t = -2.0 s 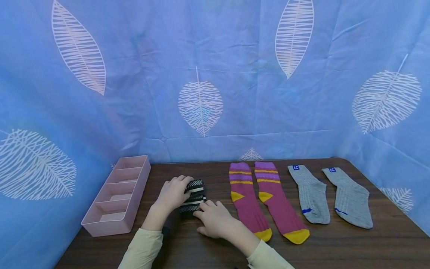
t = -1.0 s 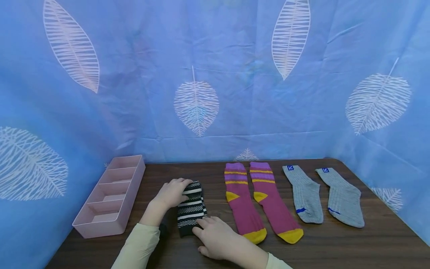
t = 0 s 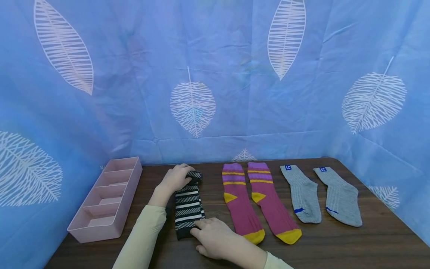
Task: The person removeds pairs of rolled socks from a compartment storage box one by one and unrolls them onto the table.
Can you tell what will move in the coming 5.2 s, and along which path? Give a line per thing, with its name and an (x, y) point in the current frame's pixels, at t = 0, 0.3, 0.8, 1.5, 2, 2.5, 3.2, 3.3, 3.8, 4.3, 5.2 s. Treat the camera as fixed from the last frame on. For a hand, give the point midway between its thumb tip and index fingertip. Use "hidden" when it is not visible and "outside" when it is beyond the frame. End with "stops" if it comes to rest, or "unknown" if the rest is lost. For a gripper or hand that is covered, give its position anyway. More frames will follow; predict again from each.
black and white striped sock: (189, 203) (189, 204) (187, 201) (188, 200) (188, 201) (183, 202) (178, 197) (177, 198) (180, 199) (184, 203) (191, 209)
left hand: (198, 175) (200, 180) (195, 170) (200, 169) (197, 174) (179, 180) (162, 201) (161, 203) (165, 223) (174, 239) (193, 257)

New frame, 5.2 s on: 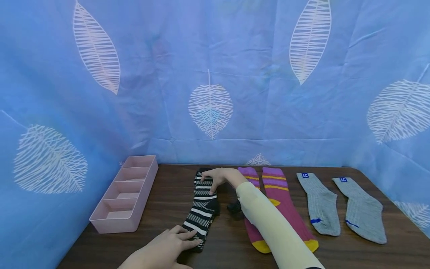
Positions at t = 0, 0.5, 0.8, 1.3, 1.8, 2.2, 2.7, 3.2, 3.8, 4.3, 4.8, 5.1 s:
black and white striped sock: (204, 208) (213, 209) (218, 208) (218, 207) (219, 206) (219, 206) (219, 205) (220, 206) (219, 204) (211, 195) (196, 196) (190, 199)
left hand: (204, 256) (220, 258) (225, 258) (218, 256) (213, 257) (205, 256) (205, 249) (210, 248) (212, 248) unknown
right hand: (210, 188) (217, 188) (221, 188) (226, 179) (227, 178) (227, 177) (226, 177) (224, 175) (224, 171) (219, 166) (207, 167) (199, 169)

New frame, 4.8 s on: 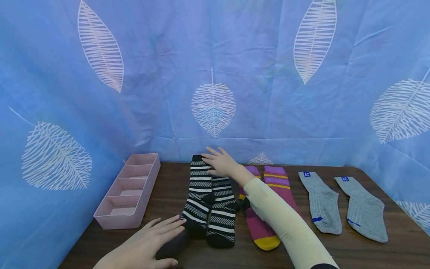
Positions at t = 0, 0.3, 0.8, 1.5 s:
black and white striped sock: (200, 194) (194, 197) (191, 202) (192, 205)
left hand: (187, 244) (182, 246) (175, 250) (175, 241)
right hand: (209, 166) (202, 167) (199, 173) (203, 173)

